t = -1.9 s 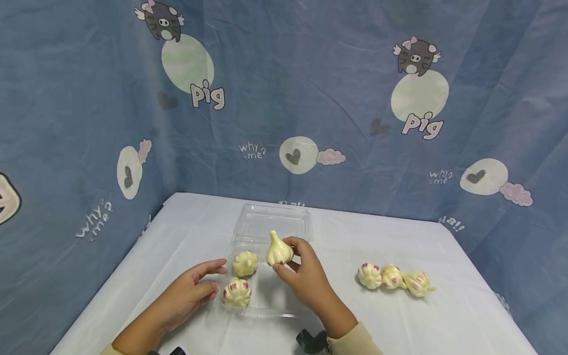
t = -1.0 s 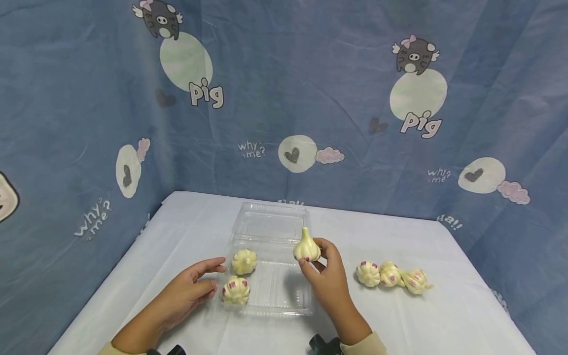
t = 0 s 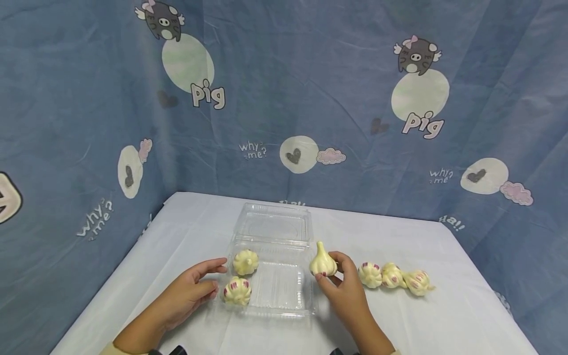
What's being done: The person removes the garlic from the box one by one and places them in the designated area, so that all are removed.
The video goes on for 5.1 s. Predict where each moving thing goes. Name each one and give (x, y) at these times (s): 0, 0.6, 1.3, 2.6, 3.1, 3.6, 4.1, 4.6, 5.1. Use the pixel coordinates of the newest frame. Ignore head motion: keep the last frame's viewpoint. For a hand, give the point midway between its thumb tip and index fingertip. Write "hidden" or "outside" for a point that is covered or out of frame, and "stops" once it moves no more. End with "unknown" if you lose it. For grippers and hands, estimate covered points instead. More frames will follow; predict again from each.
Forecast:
pale garlic bulb with long stem: (323, 262) (330, 269) (340, 275) (354, 284) (359, 287) (364, 291) (367, 296) stops
right hand: (310, 263) (317, 269) (325, 275) (339, 284) (344, 287) (349, 291) (350, 295) stops

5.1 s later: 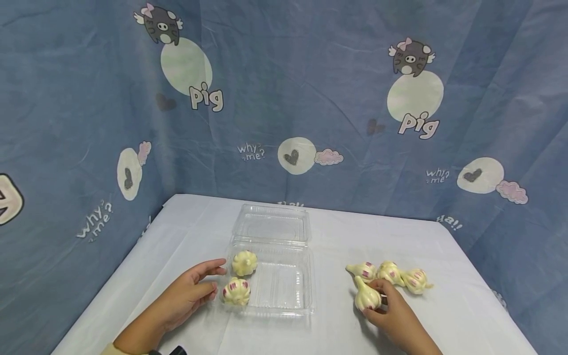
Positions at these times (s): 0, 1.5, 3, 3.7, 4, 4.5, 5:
pale garlic bulb with long stem: (367, 297) (363, 292) (357, 288) stops
right hand: (351, 298) (351, 293) (348, 289) (352, 291) (355, 294) (359, 296) (358, 280)

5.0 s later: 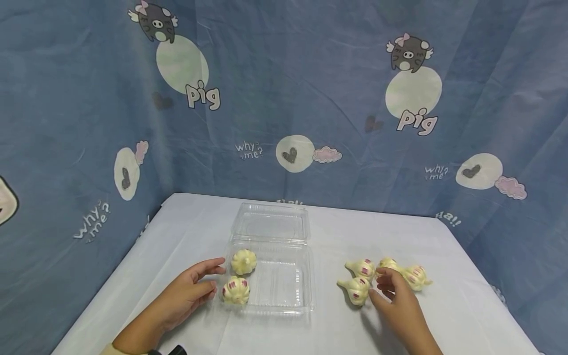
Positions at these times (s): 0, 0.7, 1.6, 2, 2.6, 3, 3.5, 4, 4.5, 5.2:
right hand: (357, 278) (304, 286) (248, 288) (234, 288) (224, 287) (222, 287) (219, 290) (223, 288) (223, 284) (225, 277)

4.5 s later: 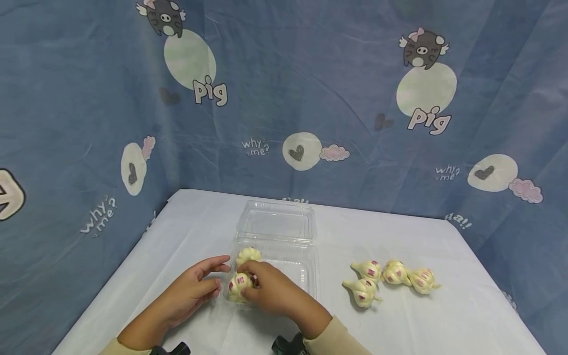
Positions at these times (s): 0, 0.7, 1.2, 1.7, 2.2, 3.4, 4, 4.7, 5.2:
garlic bulb with purple patches: (241, 286) (244, 281) (248, 280) (259, 277) (274, 274) (317, 270) (339, 274) (368, 283) (383, 290)
right hand: (228, 282) (230, 275) (234, 272) (248, 269) (262, 267) (305, 266) (328, 270) (356, 277) (370, 283)

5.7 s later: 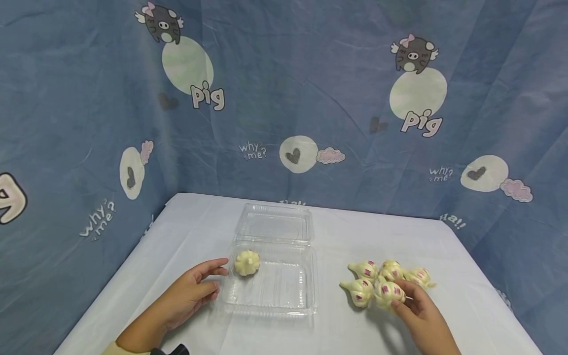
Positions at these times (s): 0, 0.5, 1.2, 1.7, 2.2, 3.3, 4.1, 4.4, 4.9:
garlic bulb with purple patches: (390, 294) (399, 299) (400, 304) stops
right hand: (376, 287) (386, 293) (387, 297) (385, 294) (383, 293) (388, 291) (378, 279) (344, 278) (294, 268)

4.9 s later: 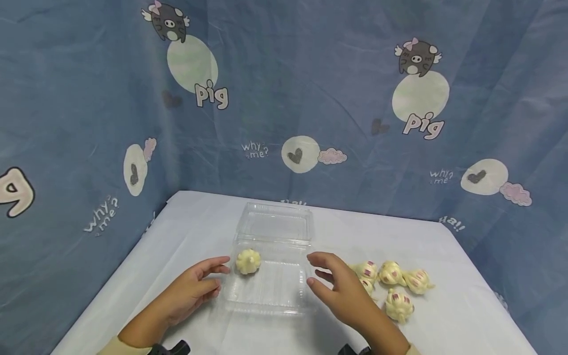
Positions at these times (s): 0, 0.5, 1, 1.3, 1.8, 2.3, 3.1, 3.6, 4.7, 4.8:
right hand: (296, 267) (269, 254) (251, 246) (245, 247) (235, 254) (234, 258) (232, 267) (234, 272) (232, 264) (232, 264)

